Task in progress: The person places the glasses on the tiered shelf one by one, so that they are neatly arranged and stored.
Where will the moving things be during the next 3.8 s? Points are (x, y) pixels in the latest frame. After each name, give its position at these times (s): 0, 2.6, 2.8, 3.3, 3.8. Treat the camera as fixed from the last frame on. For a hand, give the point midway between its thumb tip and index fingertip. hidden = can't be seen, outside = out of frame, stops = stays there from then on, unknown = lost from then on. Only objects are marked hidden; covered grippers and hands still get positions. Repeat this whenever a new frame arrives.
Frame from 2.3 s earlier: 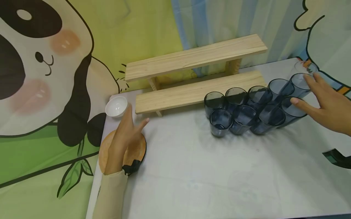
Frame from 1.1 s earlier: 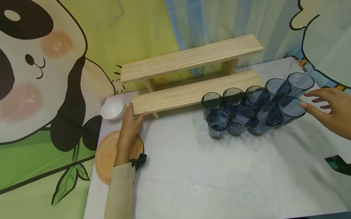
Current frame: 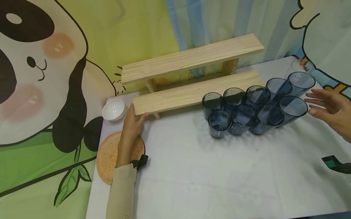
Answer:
blue-gray translucent drinking glass: (290, 111) (317, 96) (316, 86) (282, 64) hidden
right hand: (309, 98) (322, 95) (320, 85) (278, 68) unknown

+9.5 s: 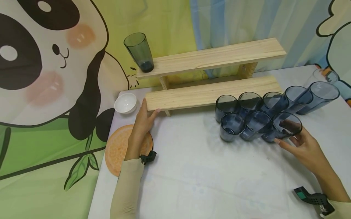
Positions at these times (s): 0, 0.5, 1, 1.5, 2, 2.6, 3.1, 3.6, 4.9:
blue-gray translucent drinking glass: (282, 127) (282, 127) (284, 128) (291, 129) (307, 122) (315, 98) (284, 69) (232, 49) hidden
right hand: (280, 131) (280, 131) (282, 132) (289, 132) (303, 125) (310, 99) (281, 72) (230, 53) unknown

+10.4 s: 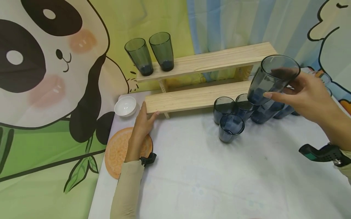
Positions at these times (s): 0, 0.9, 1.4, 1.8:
blue-gray translucent drinking glass: (273, 80) (217, 46) (198, 47) hidden
right hand: (268, 83) (213, 47) (195, 47) unknown

